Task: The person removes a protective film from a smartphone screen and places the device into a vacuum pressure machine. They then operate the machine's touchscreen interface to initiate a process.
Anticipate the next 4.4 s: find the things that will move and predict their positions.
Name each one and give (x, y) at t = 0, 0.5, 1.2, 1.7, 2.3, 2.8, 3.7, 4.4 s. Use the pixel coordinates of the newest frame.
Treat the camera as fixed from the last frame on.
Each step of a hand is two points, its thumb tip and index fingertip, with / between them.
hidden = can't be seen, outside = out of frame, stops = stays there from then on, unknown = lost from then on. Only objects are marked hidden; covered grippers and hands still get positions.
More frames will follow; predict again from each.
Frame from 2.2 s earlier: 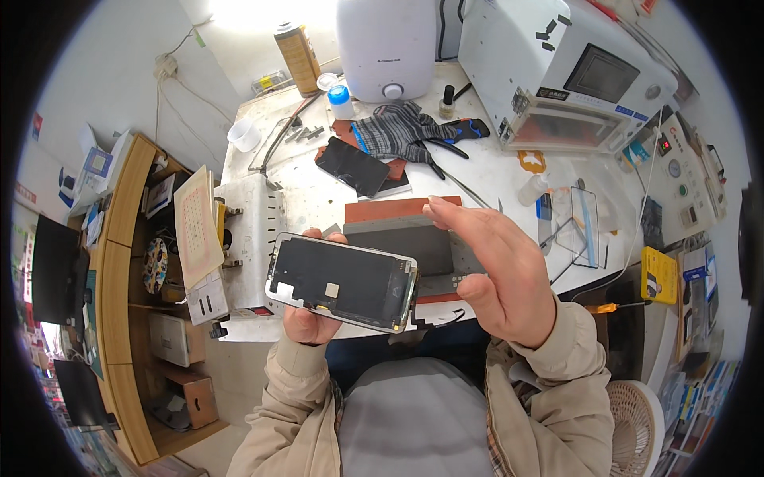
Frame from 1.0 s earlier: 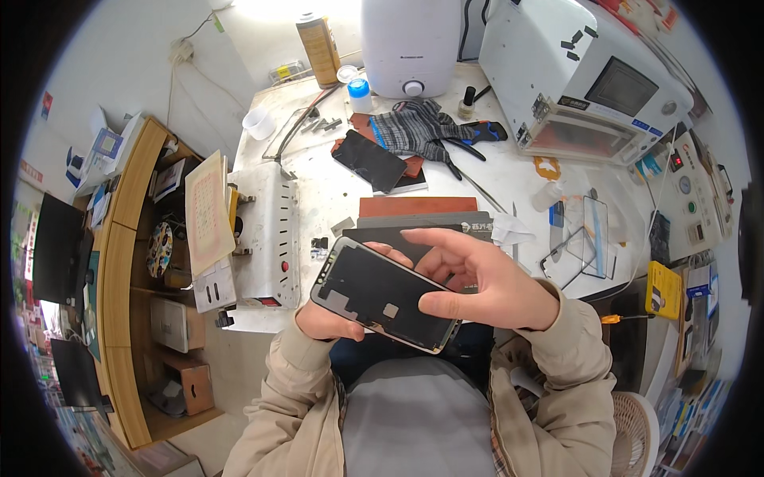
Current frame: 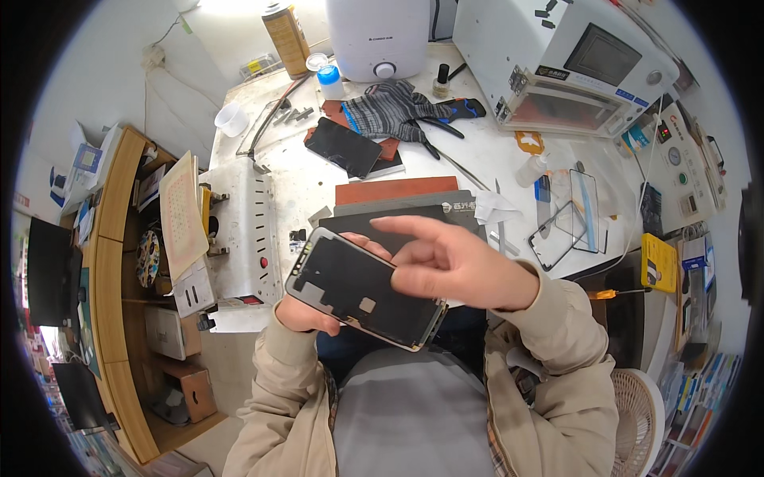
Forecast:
black smartphone screen: (365, 290) (365, 319) (539, 234) (633, 249) (608, 202) (630, 220) (674, 273) (658, 252)
small clear plastic bottle: (530, 171) (530, 171) (532, 167) (533, 166) (291, 173) (302, 171) stops
transparent vacuum machine door: (563, 107) (563, 107) (563, 107) (563, 107) (563, 107) (563, 107) (562, 165) (476, 167)
left hand: (335, 340)/(361, 235) (310, 358)/(356, 262) (419, 246)/(418, 197) (533, 181)/(533, 144) (297, 182)/(273, 141) (454, 157)/(457, 149) (614, 249)/(600, 247) (570, 222)/(566, 213)
right hand: (400, 280)/(380, 234) (414, 295)/(343, 334) (540, 284)/(546, 210) (624, 272)/(644, 235) (590, 239)/(639, 204) (610, 248)/(663, 232) (652, 295)/(686, 292) (638, 280)/(675, 266)

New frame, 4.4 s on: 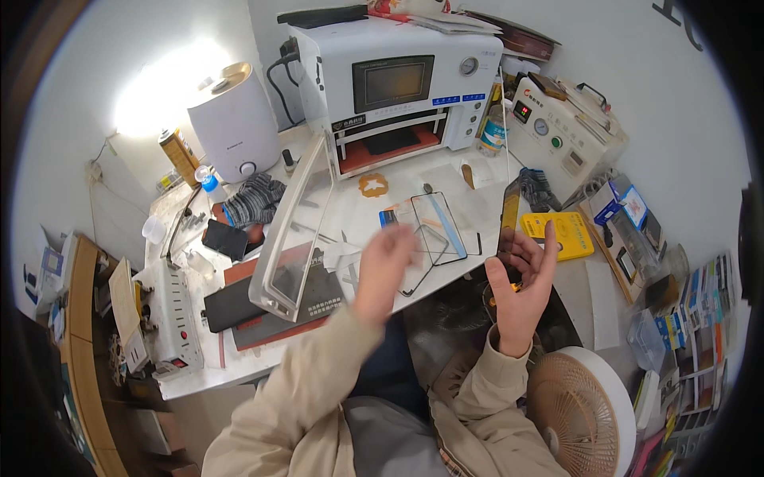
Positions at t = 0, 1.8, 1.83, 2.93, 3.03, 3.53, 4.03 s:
black smartphone screen: (509, 223) (479, 176) (480, 172) (426, 173) (425, 171) (454, 160) (425, 170)
red tray with black pad: (388, 145) (400, 169) (399, 168) (402, 200) stops
left hand: (407, 240)/(408, 233) (410, 201)/(414, 199) (410, 202)/(414, 199) (432, 238)/(436, 232) stops
right hand: (489, 261)/(547, 224) (488, 176)/(494, 173) (487, 175)/(496, 172) (416, 184)/(446, 154) (415, 183)/(445, 153) (439, 161)/(474, 153) (415, 178)/(445, 150)

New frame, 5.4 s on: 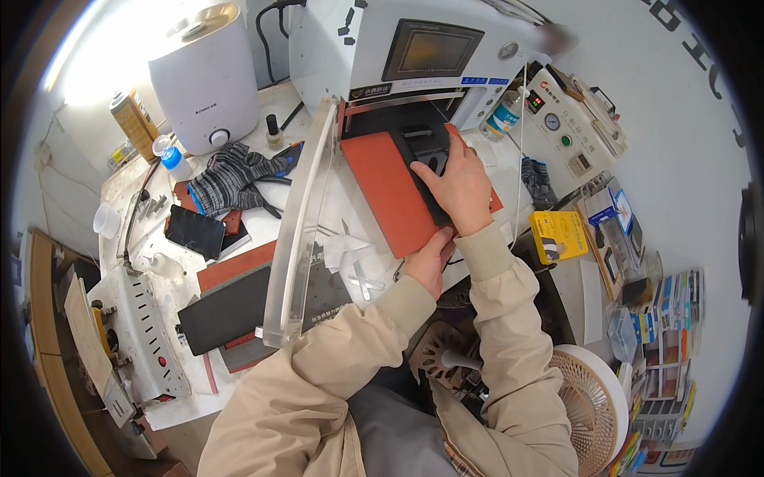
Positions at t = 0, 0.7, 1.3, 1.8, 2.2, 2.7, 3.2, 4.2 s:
black smartphone screen: (429, 153) (432, 161) (434, 159) (437, 157) (429, 141) (412, 123) (406, 114) (404, 115)
transparent vacuum machine door: (301, 224) (301, 224) (301, 224) (301, 224) (301, 224) (301, 224) (301, 224) (282, 219)
red tray with black pad: (415, 186) (416, 185) (420, 180) (424, 173) (420, 159) (405, 138) (400, 125) (405, 124)
left hand: (446, 227)/(447, 218) (442, 228)/(441, 215) (441, 228)/(440, 216) (440, 220)/(440, 210) (432, 196)/(433, 191) (406, 161)/(408, 159) (395, 179)/(383, 168) (275, 367)/(218, 335)
right hand: (419, 167)/(454, 132) (476, 148)/(502, 134) (497, 192)/(490, 197) (506, 195)/(499, 196) (505, 195)/(499, 194) (437, 170)/(436, 156) (409, 144)/(410, 123) (412, 211)/(403, 183)

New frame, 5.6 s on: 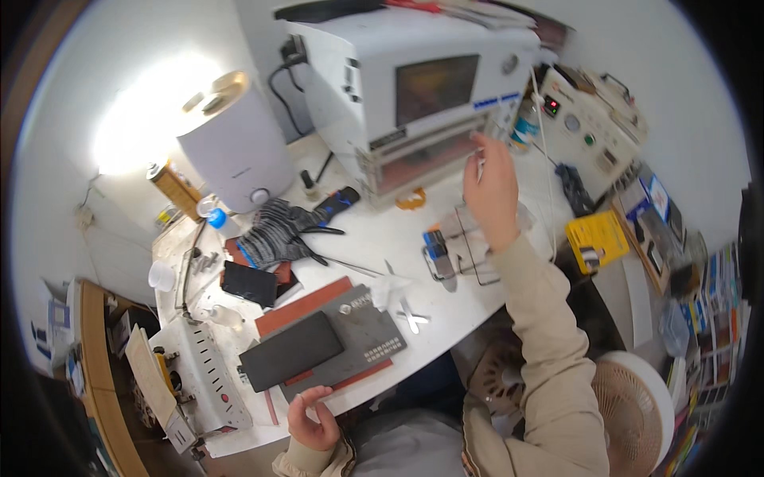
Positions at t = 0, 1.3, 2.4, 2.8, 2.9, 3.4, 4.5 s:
left hand: (319, 405)/(297, 392) (326, 403)/(326, 390) (301, 381)/(281, 351) (310, 367)/(286, 321) (314, 363)/(290, 316) (278, 362)/(269, 342) (287, 314)/(287, 297)
right hand: (470, 169)/(471, 147) (269, 252)/(283, 247) (405, 293)/(405, 279) (438, 269)/(445, 252) (469, 261)/(484, 242) (425, 194)/(427, 187) (329, 251)/(305, 262)

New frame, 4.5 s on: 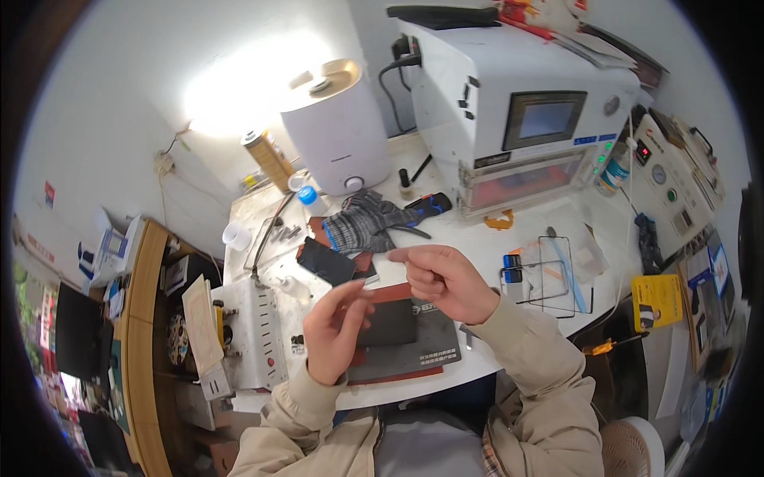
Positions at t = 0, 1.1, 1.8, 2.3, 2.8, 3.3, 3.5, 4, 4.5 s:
left hand: (359, 303)/(364, 287) (351, 296)/(366, 273) (350, 298)/(364, 290) (326, 287)/(354, 289) (358, 303)/(368, 295) stops
right hand: (416, 254)/(389, 259) (418, 251)/(363, 285) (408, 270)/(355, 300) (397, 282)/(350, 304) (387, 302)/(383, 290) (391, 306)/(381, 293) (440, 255)/(435, 247) (535, 152)/(535, 155) (527, 158)/(531, 153)

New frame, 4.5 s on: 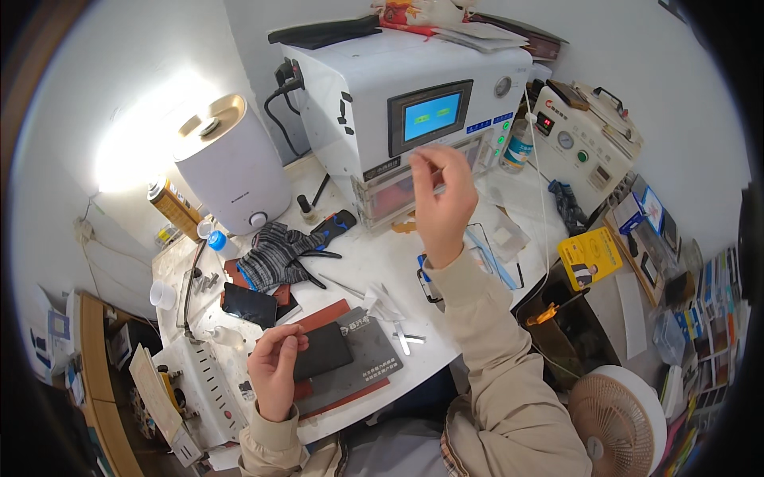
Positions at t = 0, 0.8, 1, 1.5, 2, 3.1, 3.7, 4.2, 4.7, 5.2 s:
left hand: (292, 339)/(297, 330) (299, 342)/(300, 334) (287, 341)/(292, 336) (262, 355)/(291, 367) (332, 389)/(343, 387) (311, 390)/(323, 383) (305, 397)/(318, 390) (305, 396)/(315, 386) (305, 398)/(315, 387) (302, 404)/(301, 395)
right hand: (418, 159)/(422, 153) (411, 157)/(416, 150) (328, 263)/(340, 260) (312, 373)/(306, 353) (503, 149)/(513, 130) (489, 166)/(503, 150) (491, 161)/(499, 145) (494, 159)/(500, 146) (524, 156)/(537, 146) (294, 350)/(297, 339)

